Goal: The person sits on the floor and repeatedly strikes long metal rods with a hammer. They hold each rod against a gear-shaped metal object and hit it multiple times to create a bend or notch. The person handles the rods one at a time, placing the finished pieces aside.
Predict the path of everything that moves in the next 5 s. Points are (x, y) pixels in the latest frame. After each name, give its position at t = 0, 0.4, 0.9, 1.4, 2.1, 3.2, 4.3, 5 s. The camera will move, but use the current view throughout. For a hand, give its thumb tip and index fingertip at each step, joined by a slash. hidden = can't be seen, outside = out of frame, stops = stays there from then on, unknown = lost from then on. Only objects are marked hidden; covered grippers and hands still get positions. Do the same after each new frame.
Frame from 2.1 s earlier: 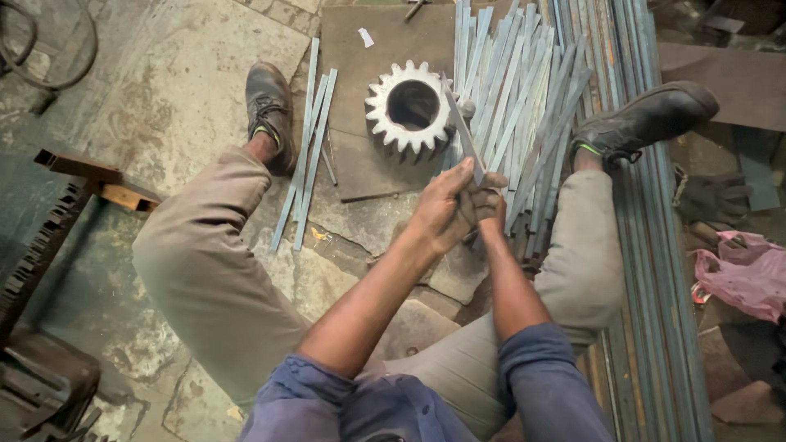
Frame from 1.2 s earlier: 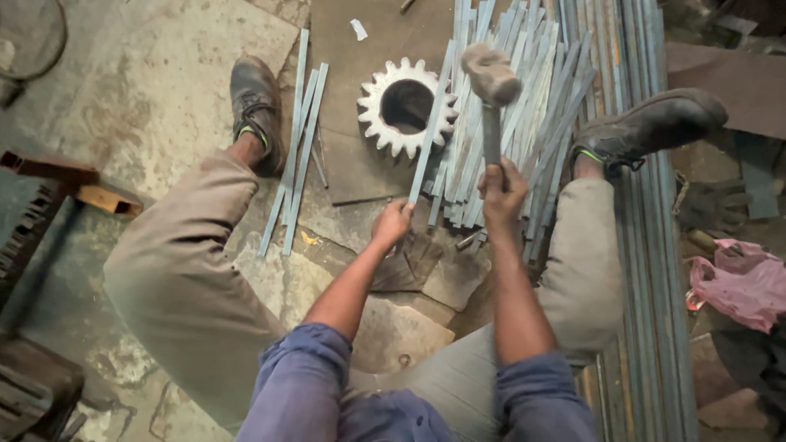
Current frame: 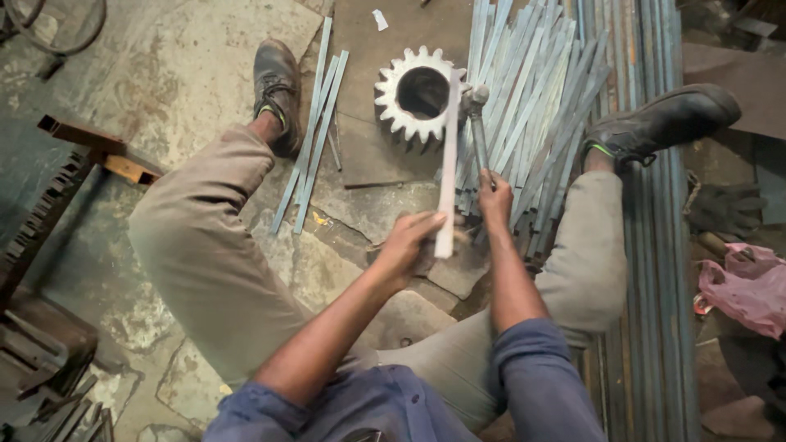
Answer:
metal hammer: (479, 138) (494, 128) (492, 120) (476, 115) (486, 136) (420, 238) (419, 230) (415, 225)
flat metal strip: (450, 162) (485, 120) (450, 125) (433, 155) (429, 153) (323, 118) hidden hidden
small bunch of flat metal strips: (314, 133) (314, 133) (314, 133) (314, 133) (314, 133) (314, 133) (332, 99) (364, 93)
left hand: (438, 216)/(453, 220) (489, 155)/(505, 168) (440, 176)/(446, 185) (416, 204)/(416, 214) (395, 221)/(390, 228) (334, 191)/(308, 182) (328, 182)/(316, 168) (357, 152)/(350, 144)
right hand: (484, 171)/(486, 172) (509, 183)/(520, 187) (497, 161)/(492, 164) (484, 153)/(487, 150) (489, 174)/(483, 181) (412, 244)/(416, 249) (412, 244)/(415, 246) (405, 239)/(409, 242)

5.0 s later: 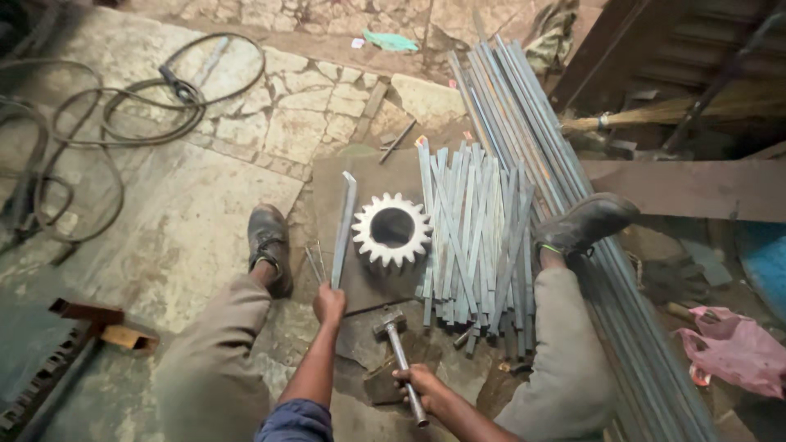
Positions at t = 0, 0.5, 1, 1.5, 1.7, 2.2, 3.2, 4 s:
metal hammer: (399, 354) (401, 356) (402, 345) (403, 328) (407, 335) (418, 345) (433, 369) (426, 374)
small bunch of flat metal strips: (341, 239) (348, 261) (342, 270) stops
flat metal strip: hidden hidden hidden (362, 155) (370, 117) (387, 122) (415, 271) (418, 263)
left hand: (338, 288)/(332, 280) (350, 301)/(341, 301) (349, 300)/(356, 317) (351, 223)/(345, 223) (356, 192)/(361, 200) (370, 238)/(365, 228) (413, 305)/(432, 302) (412, 302)/(417, 312)
right hand: (391, 370)/(395, 372) (396, 375)/(394, 353) (401, 361)/(393, 355) (401, 343)/(395, 334) (404, 349)/(399, 341) (420, 361)/(421, 360) (441, 367)/(439, 368) (424, 389)/(428, 374)

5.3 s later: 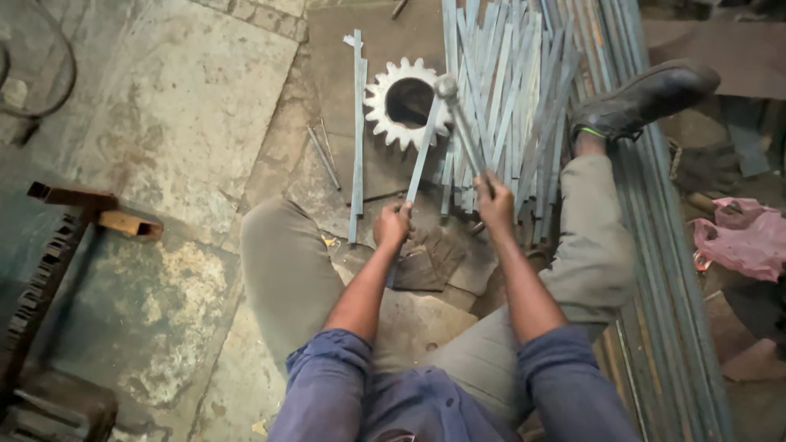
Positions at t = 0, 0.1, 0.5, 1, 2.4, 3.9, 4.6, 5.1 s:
metal hammer: (463, 129) (465, 126) (473, 109) (460, 149) (460, 152) (465, 149) (465, 115) (479, 84)
flat metal strip: (415, 176) (416, 178) (418, 179) (424, 135) (444, 165) (421, 111) (426, 111) (415, 135)
left hand: (409, 202)/(408, 214) (409, 209)/(406, 221) (407, 219)/(403, 229) (411, 186)/(414, 197) (441, 219)/(456, 216) (405, 188)/(407, 193) (413, 156)/(417, 178) (400, 202)/(402, 223)
right hand: (478, 176)/(481, 170) (477, 172)/(478, 171) (481, 167)/(488, 156) (470, 186)/(473, 181) (467, 189)/(467, 186) (470, 196)/(464, 210) (470, 162)/(470, 168) (479, 149)/(474, 149)

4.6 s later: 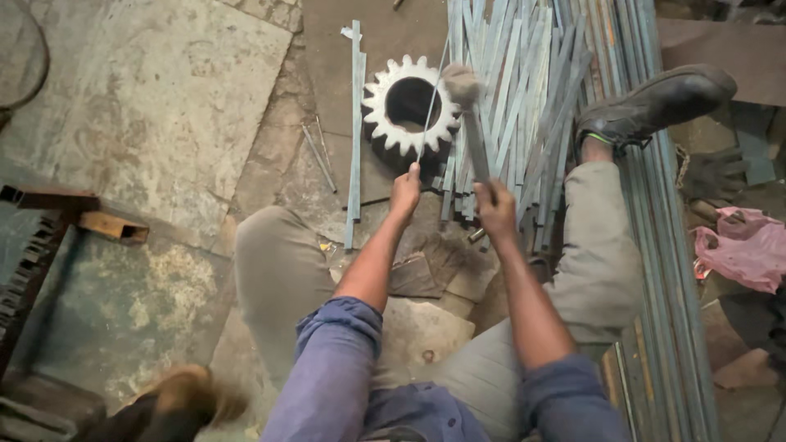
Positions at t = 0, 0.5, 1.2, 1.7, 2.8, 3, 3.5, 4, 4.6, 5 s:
metal hammer: (473, 129) (491, 101) (456, 156) (456, 161) (455, 146) (454, 148) (462, 149) (470, 140) (442, 125) (455, 139)
flat metal strip: (429, 117) (416, 141) (413, 44) (404, 148) (423, 183) (429, 182) (449, 144) (420, 152) (411, 147) (415, 148)
left hand: (414, 164)/(418, 186) (402, 213)/(403, 233) (407, 176)/(411, 189) (393, 205)/(395, 223) (428, 234)/(440, 242) (428, 229)/(450, 228) (446, 173)/(485, 179) (416, 201)/(421, 211) (403, 210)/(406, 234) (413, 226)/(417, 233)
right hand: (479, 181)/(477, 185) (490, 172)/(484, 169) (467, 194)/(466, 203) (465, 198)/(462, 206) (468, 193)/(464, 200) (468, 192)/(463, 201) (467, 198)/(462, 204) (483, 187)/(475, 205) (466, 165)/(465, 171) (469, 184)/(468, 191)

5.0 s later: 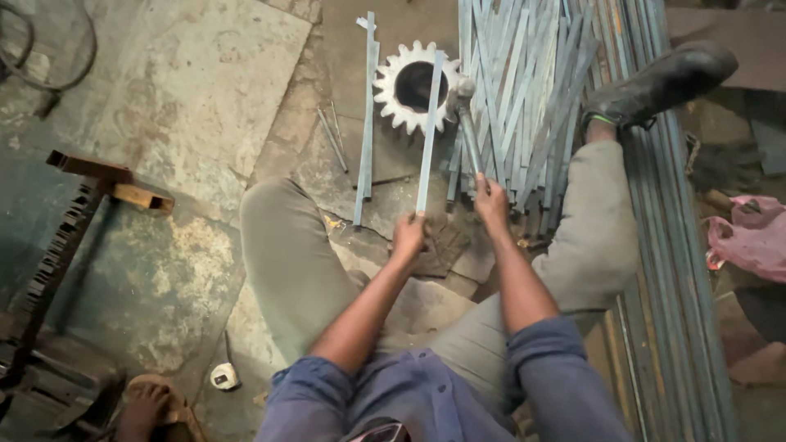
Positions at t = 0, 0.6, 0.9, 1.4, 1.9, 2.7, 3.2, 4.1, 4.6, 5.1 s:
metal hammer: (469, 131) (470, 131) (468, 132) (468, 130) (477, 131) (512, 98) (488, 90) (469, 137) (475, 135) (548, 50)
flat metal strip: (430, 138) (456, 112) (451, 147) (445, 127) (455, 102) (436, 125) (437, 152) (430, 90) (423, 143) (432, 150)
left hand: (423, 212)/(427, 220) (458, 170)/(477, 175) (451, 233)/(466, 236) (445, 187)/(469, 212) (455, 127)/(491, 159) (424, 189)/(425, 207) (423, 219)/(418, 230) (422, 185)/(425, 190) (411, 193)/(413, 198) (416, 219)/(407, 238)
right hand: (480, 175)/(479, 184) (476, 177)/(477, 183) (477, 175)/(473, 186) (476, 175)/(474, 187) (492, 170)/(473, 173) (506, 160)/(496, 169) (498, 155)/(493, 161) (480, 177)/(479, 186) (485, 171)/(481, 185) (521, 125)/(509, 122)

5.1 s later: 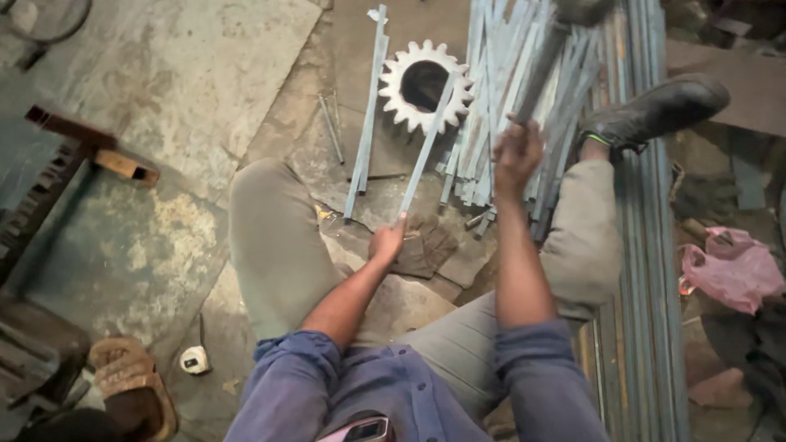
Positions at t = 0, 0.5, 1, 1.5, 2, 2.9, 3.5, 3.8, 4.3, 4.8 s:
metal hammer: (547, 61) (467, 135) (481, 128) (477, 134) (469, 144) (414, 220) (408, 211) (409, 211) (412, 218) (408, 219)
small bunch of flat metal strips: (367, 113) (367, 113) (367, 113) (367, 113) (367, 113) (370, 101) (375, 96) (367, 103) (370, 100) (360, 81)
flat metal strip: (425, 150) (427, 143) (477, 113) (454, 131) (439, 109) (372, 110) hidden hidden hidden hidden
left hand: (403, 215)/(393, 234) (408, 212)/(409, 226) (474, 139)/(499, 156) (444, 187)/(450, 200) (414, 171)/(412, 187) (376, 172)/(358, 168) (369, 184)/(352, 170) (362, 189)/(353, 183) (371, 170)/(360, 170) (373, 152)/(368, 154)
right hand: (515, 129)/(504, 126) (469, 178)/(475, 180) (480, 169)/(468, 174) (473, 177)/(471, 185) (465, 183)/(457, 195) (416, 242)/(418, 232) (413, 239)/(402, 235) (430, 233)/(412, 232) (434, 238)/(415, 238) (420, 240)/(408, 233)

